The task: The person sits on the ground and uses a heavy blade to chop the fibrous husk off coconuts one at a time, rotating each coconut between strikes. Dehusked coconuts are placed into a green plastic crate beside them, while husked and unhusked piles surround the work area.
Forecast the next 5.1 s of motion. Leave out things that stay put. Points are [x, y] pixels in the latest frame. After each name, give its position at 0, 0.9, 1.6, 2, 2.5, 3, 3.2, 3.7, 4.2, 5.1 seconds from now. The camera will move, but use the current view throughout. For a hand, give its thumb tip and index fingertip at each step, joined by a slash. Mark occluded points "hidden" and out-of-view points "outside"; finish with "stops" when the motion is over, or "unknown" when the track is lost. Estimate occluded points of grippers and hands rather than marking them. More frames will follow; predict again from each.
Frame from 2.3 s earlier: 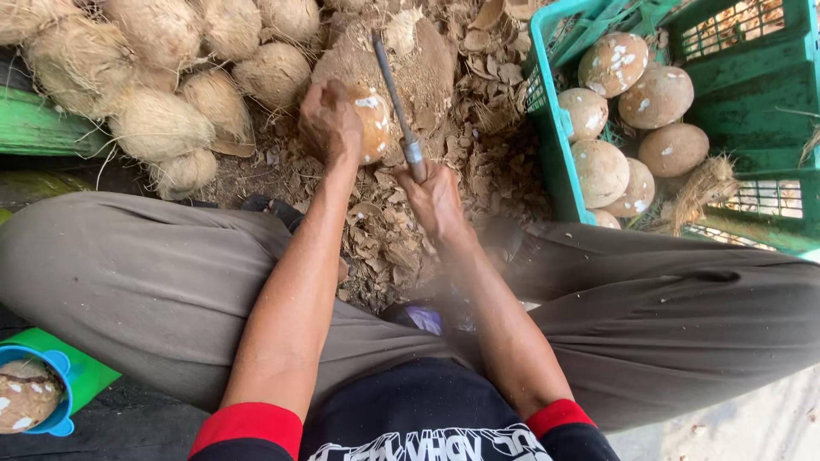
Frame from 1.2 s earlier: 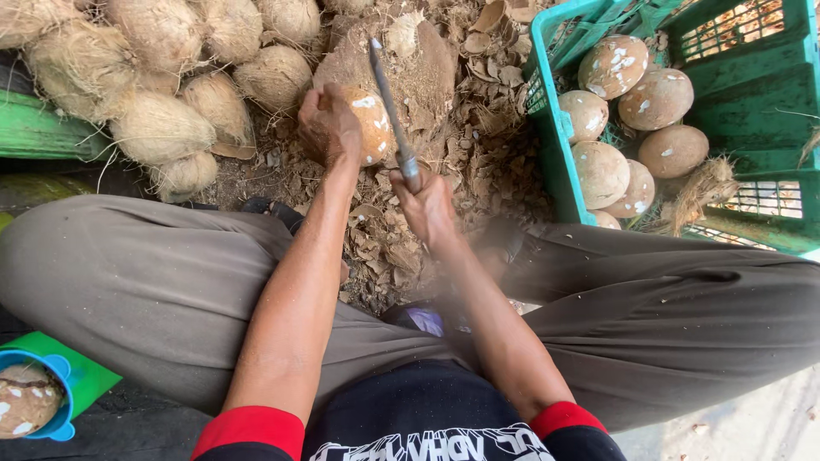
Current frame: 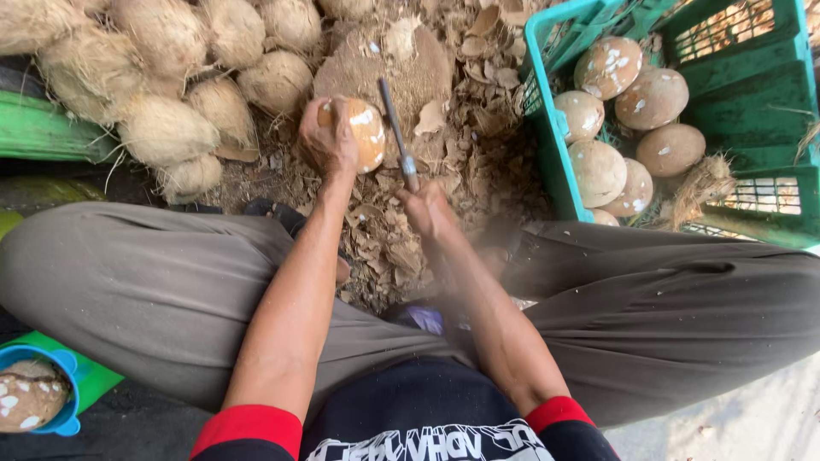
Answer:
brown coconut with white patches: [350, 134] [351, 124] [349, 126] [338, 129] [342, 122] [354, 119] [356, 121] [354, 121] [354, 117] [352, 123]
heavy steel chopping blade: [398, 138] [378, 125] [422, 102] [402, 129] [418, 125] [397, 122] [417, 100] [413, 109] [403, 103] [397, 127]
left hand: [338, 84]/[334, 96] [336, 84]/[340, 103] [348, 88]/[346, 99] [343, 100]/[317, 104] [359, 117]/[333, 90] [349, 78]/[344, 93] [347, 80]/[347, 96] [342, 75]/[346, 100] [340, 74]/[344, 94] [344, 85]/[341, 98]
right hand: [399, 189]/[406, 200] [388, 174]/[395, 187] [402, 164]/[403, 181] [395, 180]/[404, 187] [414, 174]/[418, 174] [393, 171]/[405, 191] [404, 161]/[404, 182] [400, 167]/[417, 190] [392, 165]/[394, 185] [398, 179]/[403, 182]

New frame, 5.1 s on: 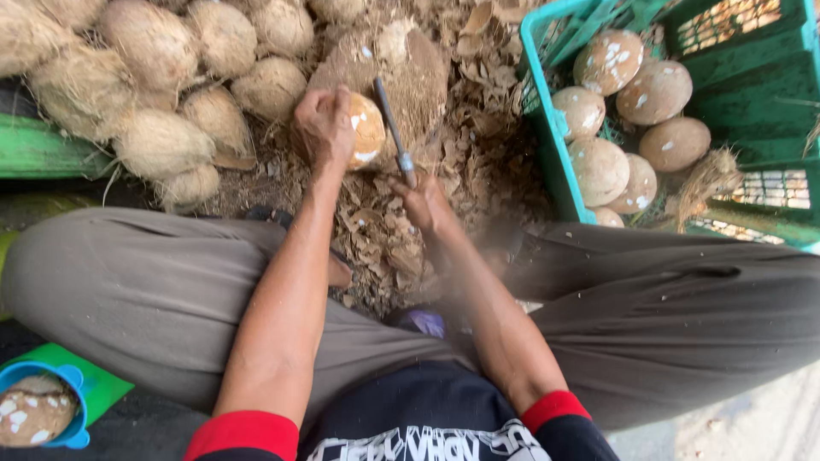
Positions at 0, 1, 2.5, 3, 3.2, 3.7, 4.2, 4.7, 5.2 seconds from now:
brown coconut with white patches: [350, 131] [355, 142] [343, 149] [349, 142] [346, 147] [345, 149] [347, 148] [345, 147] [348, 141]
heavy steel chopping blade: [395, 133] [395, 140] [407, 120] [404, 115] [399, 144] [383, 144] [373, 131] [400, 142] [404, 122]
left hand: [340, 93]/[337, 105] [347, 100]/[347, 116] [349, 107]/[336, 114] [336, 99]/[340, 117] [331, 101]/[338, 114] [355, 105]/[341, 93] [331, 106]/[340, 116] [346, 108]/[327, 109] [332, 90]/[333, 94]
right hand: [397, 185]/[402, 188] [396, 189]/[398, 202] [401, 178]/[411, 186] [395, 178]/[406, 202] [402, 194]/[402, 206] [396, 186]/[402, 204] [392, 188]/[401, 206] [405, 195]/[411, 190] [399, 175]/[412, 189]

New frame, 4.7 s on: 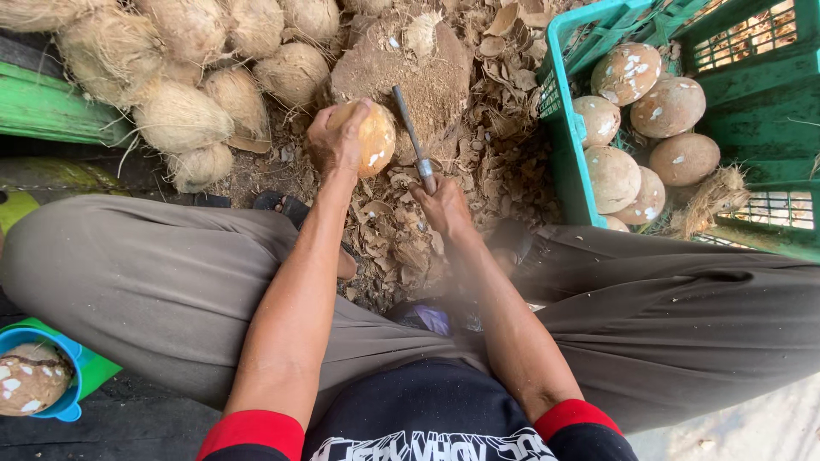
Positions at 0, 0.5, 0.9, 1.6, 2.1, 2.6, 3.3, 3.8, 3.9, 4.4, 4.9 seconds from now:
heavy steel chopping blade: [414, 138] [422, 117] [403, 127] [414, 131] [403, 133] [413, 133] [399, 135] [409, 147] [407, 147] [398, 136] [397, 131]
left hand: [364, 100]/[345, 100] [353, 81]/[352, 85] [351, 85]/[354, 88] [360, 93]/[359, 99] [364, 97]/[357, 100] [355, 106]/[340, 108] [341, 110]/[343, 129] [352, 100]/[343, 120] [343, 106]/[341, 120] [344, 94]/[352, 113] [338, 103]/[345, 128]
right hand: [415, 190]/[421, 187] [413, 169]/[424, 184] [404, 172]/[407, 190] [409, 179]/[407, 188] [407, 173]/[408, 187] [406, 182]/[417, 196] [403, 179]/[415, 205] [406, 196]/[414, 211] [407, 197]/[416, 214] [424, 183]/[423, 194] [413, 181]/[412, 196]

